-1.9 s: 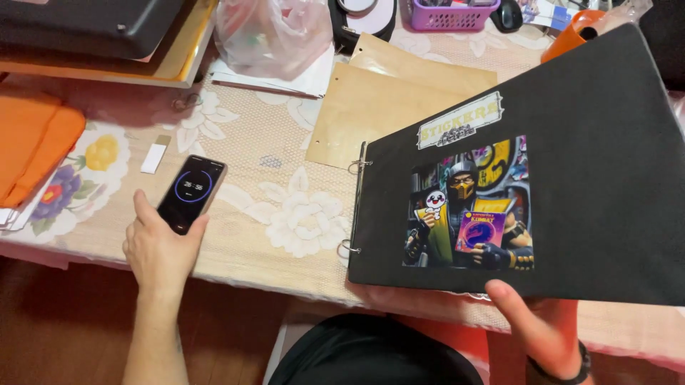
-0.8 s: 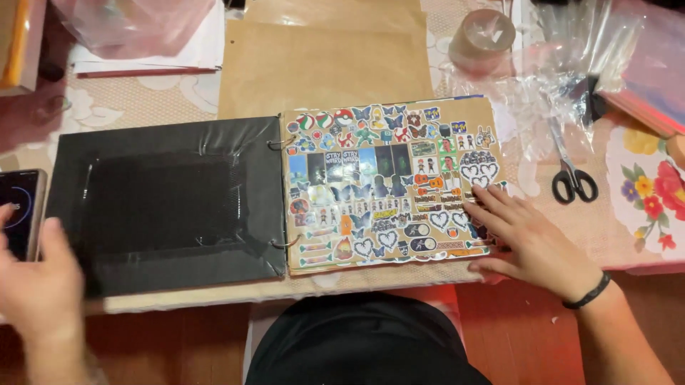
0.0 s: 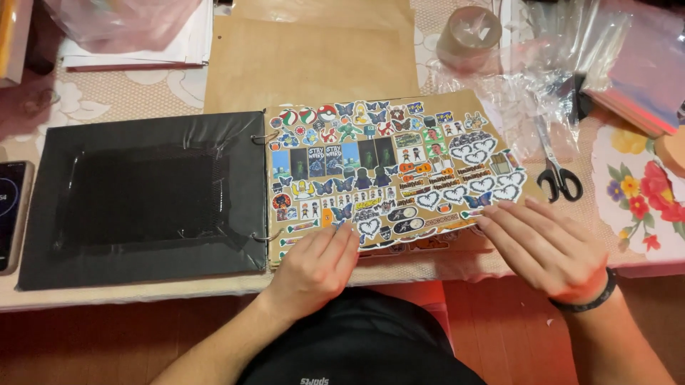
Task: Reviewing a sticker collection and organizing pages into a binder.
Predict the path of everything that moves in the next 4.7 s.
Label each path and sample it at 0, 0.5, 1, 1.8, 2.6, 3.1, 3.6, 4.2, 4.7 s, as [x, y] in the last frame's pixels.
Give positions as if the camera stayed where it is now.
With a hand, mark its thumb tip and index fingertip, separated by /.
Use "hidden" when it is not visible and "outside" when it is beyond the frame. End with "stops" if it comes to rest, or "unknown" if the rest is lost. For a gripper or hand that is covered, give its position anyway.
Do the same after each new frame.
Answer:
left hand: [354, 244]/[356, 236] [371, 211]/[374, 210] [366, 205]/[364, 201] [458, 198]/[428, 210] [231, 180]/[234, 181] unknown
right hand: [498, 240]/[479, 215] [510, 209]/[514, 207] [526, 195]/[478, 180] [442, 254]/[451, 194] [511, 226]/[505, 188] [500, 224]/[520, 186] [502, 236]/[544, 192] [518, 262]/[555, 194] [470, 272]/[461, 223]

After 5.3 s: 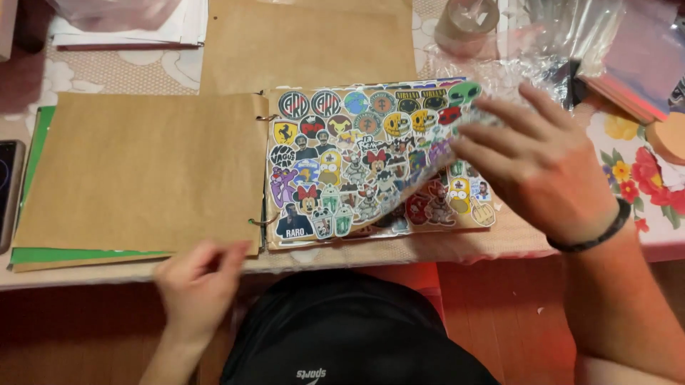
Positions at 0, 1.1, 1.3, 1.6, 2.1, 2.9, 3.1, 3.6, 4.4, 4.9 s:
left hand: [229, 230]/[210, 273] [113, 244]/[150, 272] [185, 239]/[205, 267] [398, 245]/[376, 200] [138, 239]/[134, 293] [362, 219]/[350, 201] [270, 203]/[270, 199] [136, 252]/[157, 267] [374, 227]/[361, 219] [201, 210]/[201, 211]
right hand: [463, 156]/[451, 150] [476, 234]/[448, 209] [485, 227]/[457, 214] [481, 180]/[464, 173] [451, 248]/[443, 190] [495, 154]/[484, 147] [529, 160]/[563, 134] [492, 224]/[442, 199] [478, 187]/[484, 194] [490, 188]/[477, 172]

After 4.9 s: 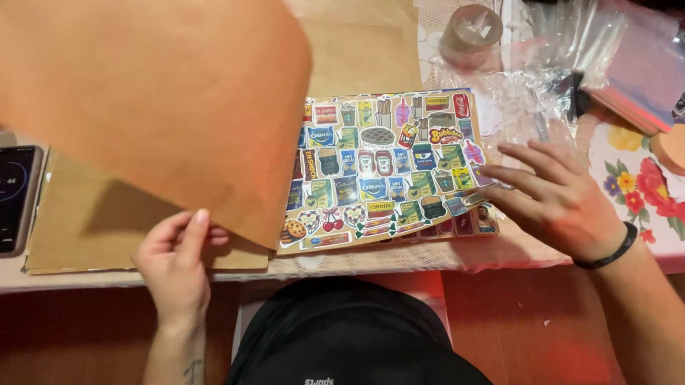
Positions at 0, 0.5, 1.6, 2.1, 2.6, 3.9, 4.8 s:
black ring binder of sticker pages: [278, 176] [268, 185] [272, 181] [270, 177] [263, 172] [263, 172] [274, 173]
left hand: [208, 212]/[209, 212] [201, 234]/[214, 252] [277, 230]/[274, 220] [278, 218]/[277, 216] [287, 237]/[270, 182] outside [397, 223]/[390, 225]
right hand: [492, 194]/[479, 178] [395, 107]/[392, 115] [275, 128]/[280, 123] [259, 115]/[270, 114] [395, 156]/[390, 126] [430, 185]/[426, 150] [475, 200]/[475, 190]

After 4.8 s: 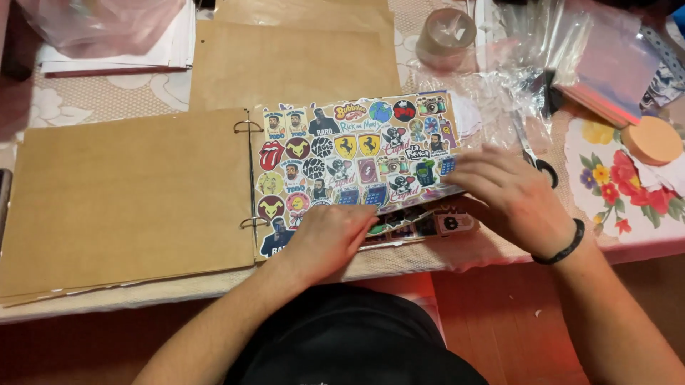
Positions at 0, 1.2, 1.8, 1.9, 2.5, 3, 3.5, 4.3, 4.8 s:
left hand: [379, 229]/[373, 231] [228, 251]/[218, 289] [317, 215]/[321, 204] [259, 218]/[252, 213] [95, 287]/[111, 312] [345, 209]/[340, 214] [124, 267]/[133, 294] [365, 246]/[352, 221] [121, 259]/[135, 295]
right hand: [452, 203]/[452, 193] [467, 208]/[466, 205] [469, 198]/[491, 136] [455, 233]/[447, 176] [481, 221]/[449, 213] [482, 170]/[478, 163] [455, 240]/[438, 198] [466, 202]/[453, 191] [454, 238]/[439, 202]

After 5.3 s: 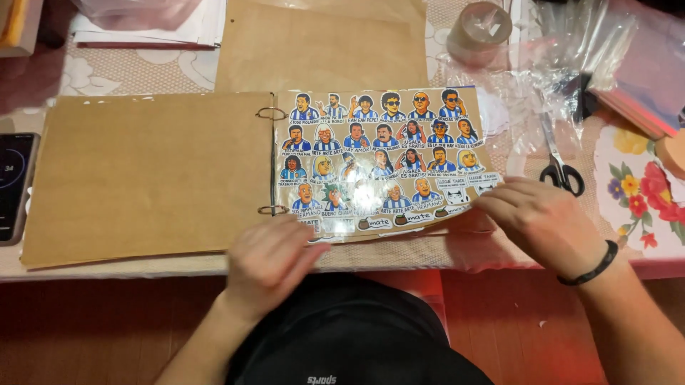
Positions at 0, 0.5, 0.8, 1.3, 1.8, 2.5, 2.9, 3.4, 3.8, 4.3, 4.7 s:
left hand: [312, 236]/[303, 236] [371, 208]/[368, 206] [216, 187]/[222, 192] [139, 248]/[159, 267] [374, 214]/[364, 230] [158, 244]/[163, 258] [114, 253]/[124, 269] [271, 225]/[255, 204] [283, 216]/[283, 212] [293, 214]/[282, 218] [297, 212]/[281, 218]
right hand: [491, 211]/[475, 209] [502, 170]/[494, 168] [484, 193]/[496, 161] [496, 229]/[473, 213] [514, 187]/[517, 178] [473, 239]/[464, 204] [471, 241]/[463, 207] [487, 223]/[478, 214] [498, 138]/[483, 127] [503, 224]/[499, 219] [535, 125]/[570, 122]

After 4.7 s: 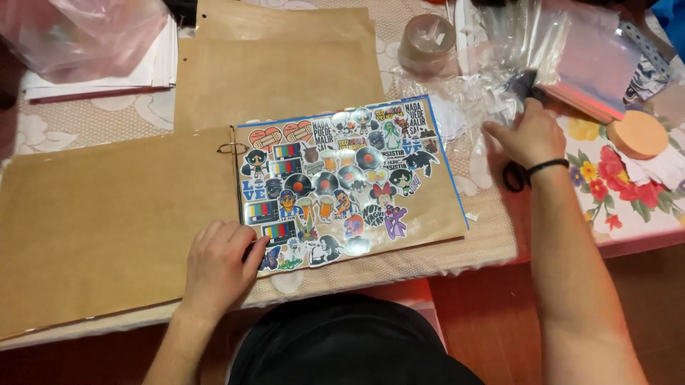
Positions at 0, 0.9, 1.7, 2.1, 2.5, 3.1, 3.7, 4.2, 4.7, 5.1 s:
clear plastic bag: [482, 109] hidden [364, 132] [348, 144] [332, 144] [342, 148] [343, 141] [333, 145] [337, 140] [317, 54]
bunch of loose stickers: hidden hidden [312, 149] [313, 156] [316, 154] [329, 156] [330, 143] [321, 145] [333, 141] [316, 58]
left hand: [266, 240]/[250, 249] [291, 222]/[278, 196] [310, 157]/[309, 151] [308, 165]/[304, 154] [286, 148]/[279, 122] [301, 175]/[274, 108] [281, 159]/[283, 123] [290, 180]/[282, 120] [286, 171]/[284, 118] [263, 121]/[254, 59]

